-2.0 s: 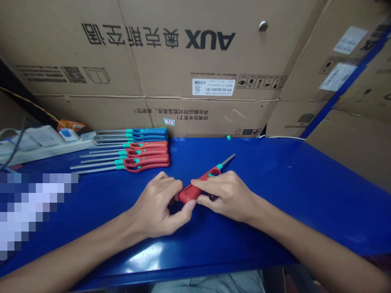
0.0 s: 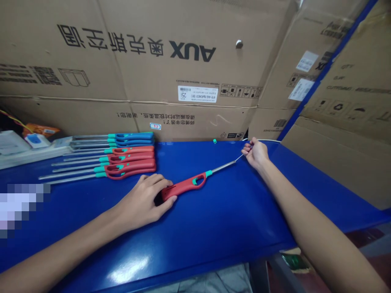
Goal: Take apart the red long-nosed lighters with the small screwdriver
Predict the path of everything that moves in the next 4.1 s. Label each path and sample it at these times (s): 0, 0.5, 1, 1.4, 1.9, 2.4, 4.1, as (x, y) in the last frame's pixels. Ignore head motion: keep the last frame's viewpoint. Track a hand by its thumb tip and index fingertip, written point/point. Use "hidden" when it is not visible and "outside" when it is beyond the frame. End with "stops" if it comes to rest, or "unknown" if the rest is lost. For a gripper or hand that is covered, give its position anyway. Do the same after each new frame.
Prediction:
small purple-handled screwdriver: (247, 151) (247, 151) (282, 128) (280, 145) (278, 161) (278, 137) (247, 155)
left hand: (175, 196)/(173, 190) (175, 197)/(174, 190) (169, 184)/(174, 183) (176, 196)/(175, 188) (176, 197)/(175, 188) (172, 194)/(169, 187) unknown
right hand: (251, 139)/(252, 142) (256, 138)/(255, 140) (273, 124)/(269, 128) (265, 167)/(268, 163) (274, 160)/(276, 159) (268, 137)/(267, 138) (233, 163)/(232, 163)

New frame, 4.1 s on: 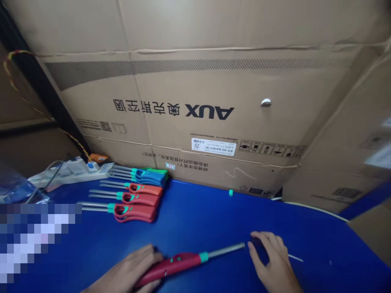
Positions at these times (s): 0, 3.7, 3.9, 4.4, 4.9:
red long-nosed lighter: hidden (204, 260) (201, 274) (178, 263) hidden
small purple-handled screwdriver: (269, 249) (273, 284) (273, 284) (261, 262) (252, 244)
green lighter collar: hidden (198, 229) (202, 232) (164, 246) hidden
right hand: (249, 241)/(248, 237) (189, 289)/(198, 261) (195, 288)/(194, 255) (266, 263)/(252, 250) (248, 244)/(251, 233)

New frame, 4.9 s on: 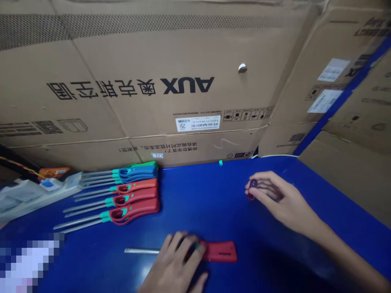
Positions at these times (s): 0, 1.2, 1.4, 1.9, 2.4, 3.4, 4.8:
small purple-handled screwdriver: (252, 190) (218, 193) (216, 194) hidden hidden (214, 205) hidden
right hand: (250, 191)/(248, 183) (211, 193)/(217, 191) (217, 193)/(215, 191) (212, 196)/(203, 187) (210, 202)/(212, 204) (220, 203)/(209, 202) (217, 199)/(215, 199)

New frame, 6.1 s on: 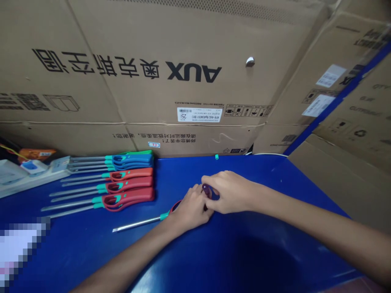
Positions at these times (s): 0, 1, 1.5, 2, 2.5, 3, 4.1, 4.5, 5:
red long-nosed lighter: (177, 209) (190, 202) (189, 212) (185, 198) (189, 195) (194, 197) (194, 196) (195, 198) (185, 196)
small purple-handled screwdriver: (208, 191) (239, 180) (238, 184) (232, 202) (225, 209) (227, 215) (229, 202) (233, 192) (238, 184)
green lighter collar: (164, 216) hidden hidden (165, 225) hidden hidden hidden hidden (165, 227)
left hand: (211, 206)/(213, 202) (207, 208)/(203, 201) (204, 209)/(203, 201) (208, 188)/(205, 196) (206, 191)/(207, 184) (210, 195)/(212, 189) (213, 195)/(213, 199) (212, 193)/(212, 197) (209, 187)/(207, 188)
right hand: (207, 197)/(210, 195) (228, 181)/(232, 187) (226, 185)/(230, 191) (215, 189)/(219, 192) (211, 187)/(224, 193) (215, 190)/(226, 198) (216, 196)/(213, 199) (214, 189)/(215, 193) (237, 173)/(228, 179)

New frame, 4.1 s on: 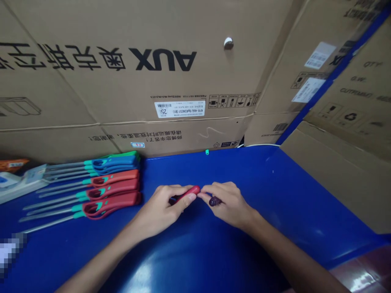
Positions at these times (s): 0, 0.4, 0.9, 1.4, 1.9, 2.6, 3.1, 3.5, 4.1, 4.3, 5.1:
red long-nosed lighter: (177, 198) (179, 200) (168, 199) (161, 211) (159, 211) (159, 211) (159, 212) (164, 195) (161, 203) (159, 200) (168, 204)
small purple-handled screwdriver: (215, 201) (218, 191) (223, 181) (220, 191) (218, 189) (219, 189) (219, 190) (211, 203) (203, 220) (221, 210) (220, 192)
left hand: (197, 195)/(200, 198) (196, 193)/(198, 196) (192, 187)/(193, 188) (190, 181)/(187, 189) (188, 179)/(184, 189) (188, 179)/(182, 189) (189, 180)/(185, 186) (187, 185)/(188, 176) (186, 202)/(186, 179) (186, 196)/(187, 177) (190, 201)/(191, 180)
right hand: (201, 195)/(199, 199) (198, 189)/(200, 193) (220, 170)/(213, 177) (222, 190)/(221, 191) (221, 187)/(219, 188) (221, 187)/(218, 188) (221, 185)/(216, 191) (212, 206)/(211, 206) (209, 221)/(207, 216) (212, 216)/(209, 212) (197, 195)/(211, 201)

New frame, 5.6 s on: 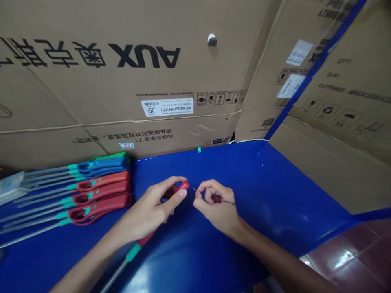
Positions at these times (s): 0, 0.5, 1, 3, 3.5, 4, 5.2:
red long-nosed lighter: (151, 228) (181, 224) (181, 226) hidden hidden (260, 207) (181, 225)
small purple-handled screwdriver: (219, 199) (272, 166) (267, 160) hidden hidden hidden (192, 199)
green lighter collar: (133, 252) hidden hidden hidden hidden (194, 149) (189, 150)
left hand: (188, 193)/(188, 182) (209, 223)/(209, 214) (207, 223)/(207, 218) (172, 244)/(166, 247) (176, 177)/(173, 182) (189, 156)/(191, 150) (168, 234)/(175, 228)
right hand: (198, 193)/(200, 196) (267, 171)/(268, 173) (268, 165)/(266, 164) unknown

